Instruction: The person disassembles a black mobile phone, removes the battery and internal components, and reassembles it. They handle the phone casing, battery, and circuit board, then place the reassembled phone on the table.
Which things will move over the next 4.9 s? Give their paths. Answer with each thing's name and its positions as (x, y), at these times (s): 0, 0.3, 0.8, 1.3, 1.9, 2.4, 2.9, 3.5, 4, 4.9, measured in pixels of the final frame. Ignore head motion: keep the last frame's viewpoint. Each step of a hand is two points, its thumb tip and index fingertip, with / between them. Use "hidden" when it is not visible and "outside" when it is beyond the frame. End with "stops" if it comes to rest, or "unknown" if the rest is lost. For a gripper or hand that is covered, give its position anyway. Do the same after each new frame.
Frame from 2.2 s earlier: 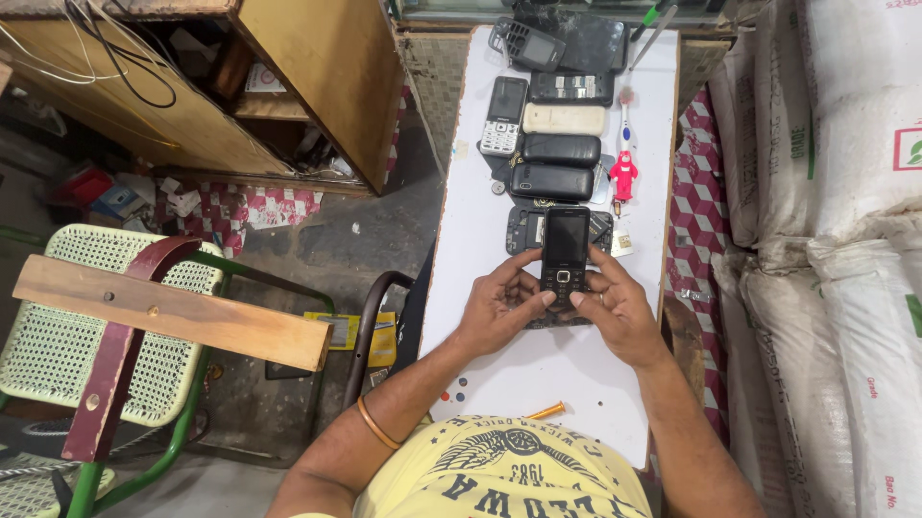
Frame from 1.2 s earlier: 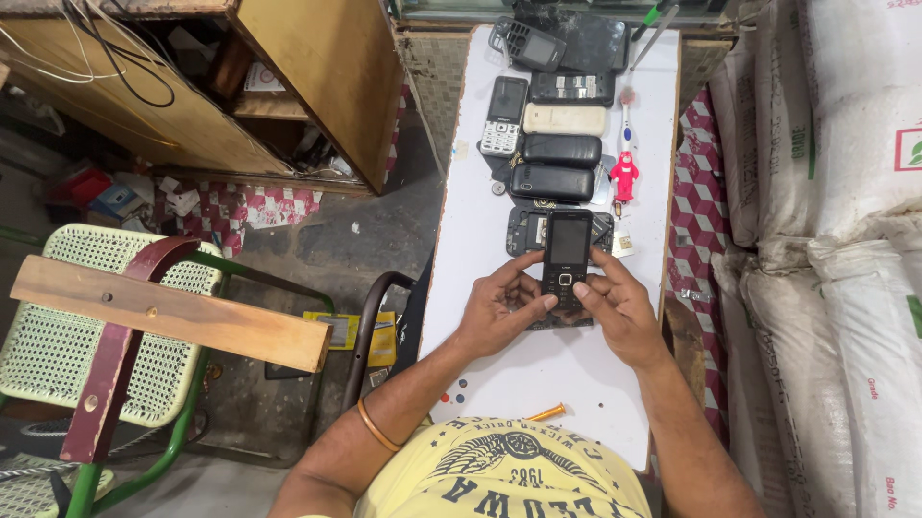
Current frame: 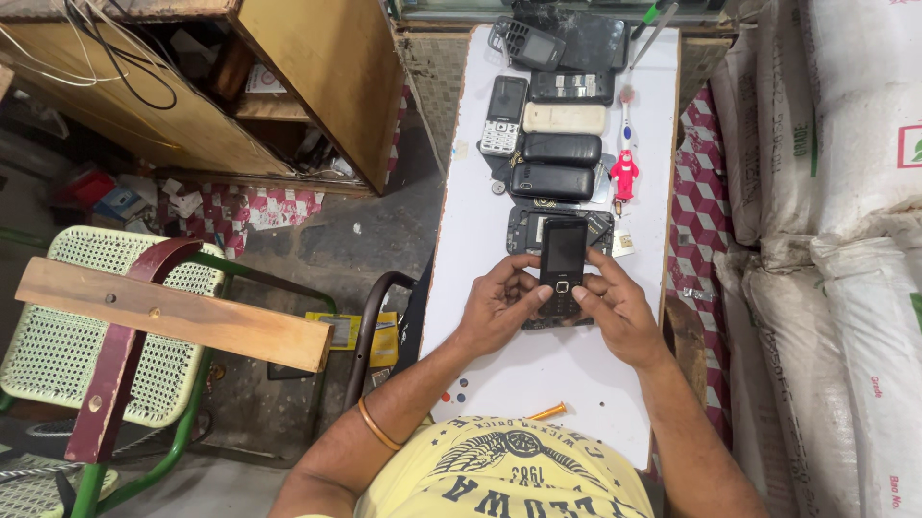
left hand: (545, 290)/(543, 264) (545, 289)/(541, 266) (541, 287)/(537, 268) (553, 309)/(541, 243) (547, 301)/(543, 245) (542, 301)/(542, 241) (540, 299)/(538, 249) (541, 295)/(543, 256) (541, 296)/(545, 269) (545, 290)/(549, 280)
right hand: (579, 293)/(576, 249) (579, 294)/(577, 251) (573, 295)/(573, 253) (582, 286)/(584, 240) (579, 293)/(594, 230) (579, 301)/(596, 229) (569, 298)/(591, 232) (574, 298)/(573, 252) (573, 299)/(572, 259) (577, 288)/(573, 269)

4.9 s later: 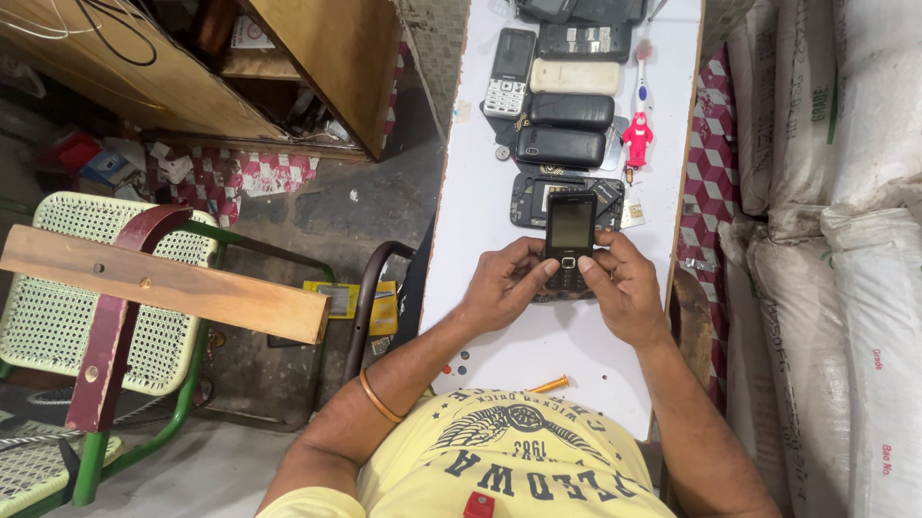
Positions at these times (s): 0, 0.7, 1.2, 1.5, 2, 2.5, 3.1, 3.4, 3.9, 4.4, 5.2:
black keypad mobile phone: (569, 243) (579, 232) (574, 231) (573, 229) (573, 231) (572, 231) (595, 143) (579, 221) (582, 237) (580, 251) (577, 255)
left hand: (551, 264)/(556, 253) (559, 280)/(555, 229) (558, 280)/(553, 223) (556, 276)/(549, 219) (554, 272)/(550, 222) (552, 271)/(549, 221) (564, 190)/(561, 130) (555, 254)/(554, 206) (559, 272)/(561, 224) (559, 279)/(567, 242) (562, 281)/(566, 252)
right hand: (585, 262)/(581, 241) (579, 265)/(586, 220) (574, 269)/(584, 219) (574, 279)/(584, 216) (570, 279)/(586, 218) (595, 261)/(587, 223) (610, 183)/(609, 141) (593, 243)/(582, 211) (596, 258)/(582, 227) (594, 270)/(570, 247) (593, 270)/(565, 250)

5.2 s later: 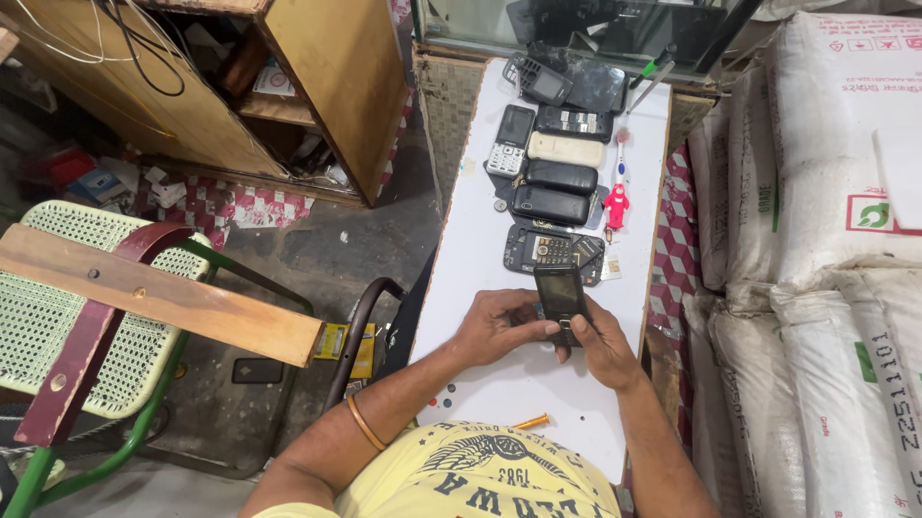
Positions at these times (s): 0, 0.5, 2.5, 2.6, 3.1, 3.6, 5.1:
black keypad mobile phone: (563, 305) (561, 304) (564, 309) (561, 309) (565, 302) (551, 305) (540, 294)
left hand: (550, 327)/(553, 302) (540, 306)/(541, 294) outside/(188, 482) (362, 492)/(226, 428) (529, 284)/(510, 226) (531, 288)/(533, 265) (518, 273)/(523, 254)
right hand: (576, 320)/(551, 301) (552, 327)/(553, 288) (549, 329)/(555, 291) (549, 329)/(554, 291) (552, 326)/(555, 290) (546, 328)/(555, 277) (561, 309)/(551, 278)

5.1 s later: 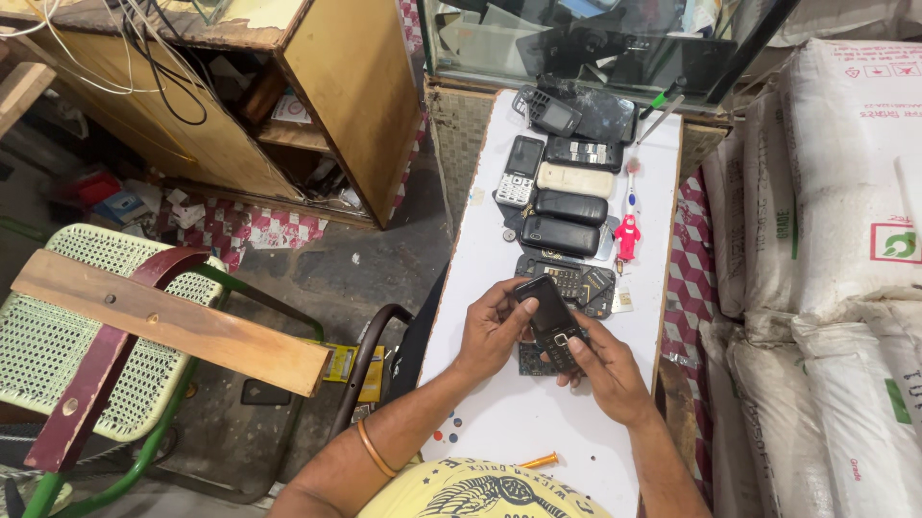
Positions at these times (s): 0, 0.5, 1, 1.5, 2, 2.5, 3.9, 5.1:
left hand: (531, 304)/(536, 285) (530, 303)/(536, 286) (525, 299)/(535, 285) (531, 303)/(542, 293) (531, 304)/(543, 293) (530, 303)/(542, 293) (525, 301)/(536, 312) (539, 312)/(547, 305)

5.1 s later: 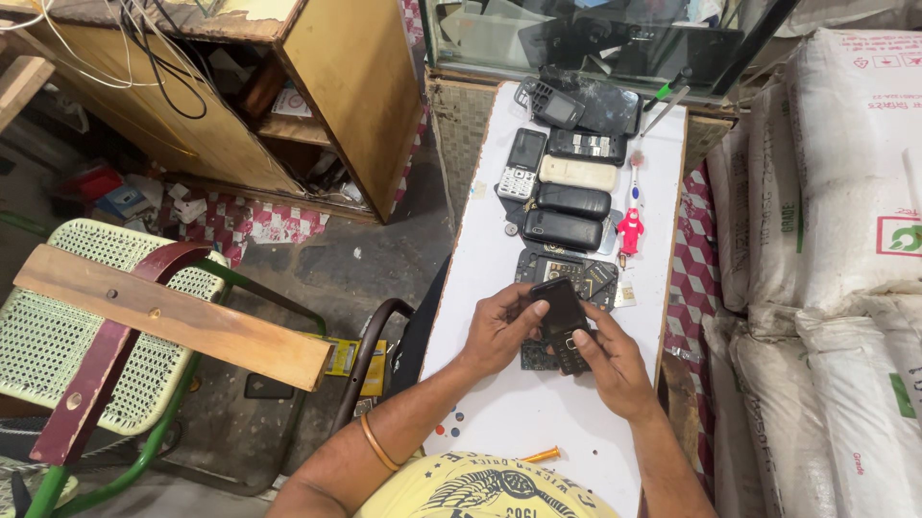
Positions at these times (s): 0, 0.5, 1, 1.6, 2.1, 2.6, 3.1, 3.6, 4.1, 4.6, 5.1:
black keypad mobile phone: (566, 325) (566, 324) (563, 316) (559, 313) (566, 308) (572, 299) (574, 298) (577, 307) (572, 310) (566, 294) (519, 272)
left hand: (541, 306)/(549, 299) (541, 306)/(541, 320) (546, 311)/(555, 297) (546, 310)/(555, 288) (550, 318)/(552, 292) (554, 326)/(556, 288) (555, 328)/(555, 289) (558, 335)/(558, 304) (557, 327)/(555, 310) (557, 325)/(556, 288) (494, 274)/(536, 286)
right hand: (580, 334)/(570, 303) (580, 335)/(573, 302) (578, 337)/(579, 296) (582, 333)/(572, 306) (578, 338)/(577, 299) (581, 339)/(586, 295) (578, 340)/(588, 295) (588, 327)/(585, 305) (582, 332)/(581, 307) (574, 334)/(585, 307) (545, 353)/(548, 333)

